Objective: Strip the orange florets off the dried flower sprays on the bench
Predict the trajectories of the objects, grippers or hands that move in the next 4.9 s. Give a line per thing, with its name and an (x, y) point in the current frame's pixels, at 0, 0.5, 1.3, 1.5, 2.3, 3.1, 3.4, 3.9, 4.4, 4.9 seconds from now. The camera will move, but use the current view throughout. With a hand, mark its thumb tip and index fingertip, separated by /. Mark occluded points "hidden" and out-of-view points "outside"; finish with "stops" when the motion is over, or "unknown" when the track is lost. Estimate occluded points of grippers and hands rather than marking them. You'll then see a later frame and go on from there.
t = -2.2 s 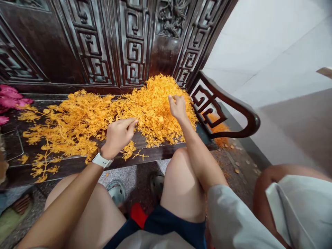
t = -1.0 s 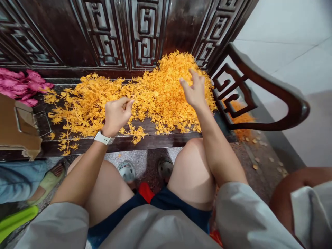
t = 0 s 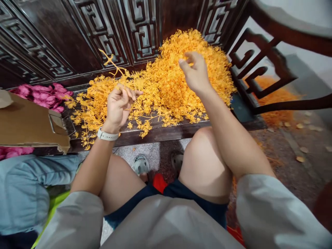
orange flower spray: (122, 75) (152, 81) (147, 88) (145, 80) (146, 83) (143, 88) (137, 88) (152, 90) (143, 92) (148, 91)
left hand: (128, 88)/(133, 99) (163, 105)/(156, 108) (150, 100)/(138, 110) (141, 87)/(134, 104) (139, 87)/(129, 103) (134, 85)/(126, 103) (127, 82)/(121, 103) (150, 93)/(141, 109) (143, 98)/(134, 115) (140, 87)/(135, 106)
right hand: (173, 59)/(174, 68) (165, 57)/(154, 79) (212, 44)/(201, 66) (191, 50)/(191, 67) (162, 75)/(161, 84) (160, 77)/(165, 81) (166, 83)/(164, 83) (166, 83)/(171, 88) (201, 64)/(198, 65) (155, 91)/(153, 91)

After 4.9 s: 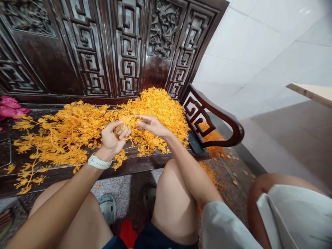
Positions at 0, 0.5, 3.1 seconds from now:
orange flower spray: (130, 123) (136, 126) (136, 136)
left hand: (124, 120)/(115, 134) (135, 128)/(123, 140) (133, 138)/(116, 147)
right hand: (136, 124)/(133, 123) (145, 115)/(146, 118) (169, 103)/(167, 105)

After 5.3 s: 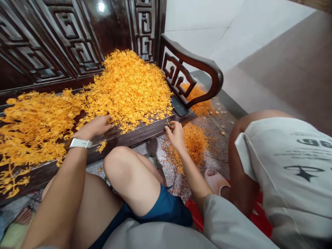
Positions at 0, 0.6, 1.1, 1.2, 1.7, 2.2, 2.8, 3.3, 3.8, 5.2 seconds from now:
orange flower spray with branching stem: hidden hidden hidden hidden hidden hidden (80, 102) (79, 98) (80, 85) (164, 28)
left hand: (113, 125)/(112, 122) (102, 113)/(102, 115) (92, 120)/(91, 118) (97, 133)/(93, 134) (109, 120)/(111, 121) unknown
right hand: (167, 127)/(169, 124) (166, 128)/(169, 130) (176, 123)/(163, 125) (146, 131)/(141, 138) (119, 118)/(118, 114) (124, 100)/(129, 91) (85, 103)/(90, 103) (85, 95)/(92, 99) (91, 63)/(91, 66) outside

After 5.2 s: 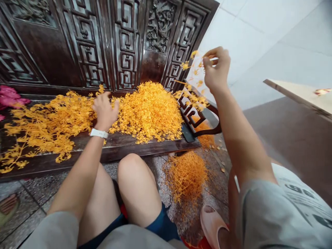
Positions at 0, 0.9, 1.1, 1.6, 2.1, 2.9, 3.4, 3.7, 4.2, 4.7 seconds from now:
orange flower spray with branching stem: (193, 83) (138, 123) (141, 119) (143, 120) (142, 124) (127, 125) (131, 124) (130, 128) (133, 132) (134, 135)
left hand: (118, 101)/(110, 94) (133, 110)/(132, 110) (133, 113)/(132, 113) (145, 109)/(143, 111) (146, 105)/(143, 113) (130, 97)/(128, 100) (130, 97)/(133, 106) (127, 95)/(130, 109) (141, 105)/(133, 114) (119, 92)/(120, 101)
right hand: (206, 52)/(202, 58) (151, 100)/(142, 107) (156, 95)/(149, 98) (148, 95)/(147, 105) (142, 96)/(145, 108) (148, 97)/(147, 102) (129, 110)/(132, 114) (128, 112)/(130, 118) (134, 114)/(135, 122) (143, 118)/(137, 123)

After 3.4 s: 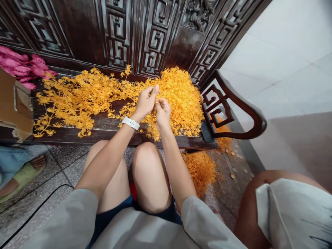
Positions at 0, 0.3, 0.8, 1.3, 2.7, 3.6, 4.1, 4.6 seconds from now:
orange flower spray with branching stem: (154, 114) (152, 118) (155, 123) (158, 126) (166, 118) (156, 115) (151, 110) (158, 116)
left hand: (160, 83)/(159, 95) (157, 80)/(155, 97) (169, 94)/(158, 104) (148, 76)/(145, 87) (172, 112)/(170, 111) (148, 94)/(149, 93) (154, 84)/(151, 87) (168, 94)/(160, 100)
right hand: (156, 98)/(157, 103) (154, 100)/(154, 107) (160, 103)/(158, 113) (173, 110)/(163, 114) (170, 115)/(172, 109) (170, 124)/(172, 128) (163, 113)/(162, 111) (174, 112)/(173, 114)

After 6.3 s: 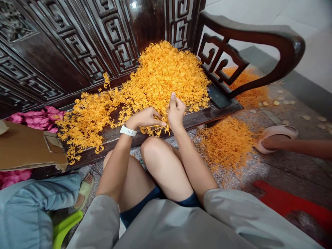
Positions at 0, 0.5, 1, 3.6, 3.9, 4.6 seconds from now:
orange flower spray with branching stem: (160, 124) (171, 116) (153, 103) (148, 98) (146, 101) (136, 99)
left hand: (168, 124)/(155, 124) (180, 108)/(162, 115) (149, 105)/(140, 112) (150, 96)/(143, 109) (145, 96)/(144, 103) (135, 94)/(137, 96)
right hand: (173, 92)/(169, 106) (200, 52)/(182, 70) (168, 61)/(168, 64) unknown

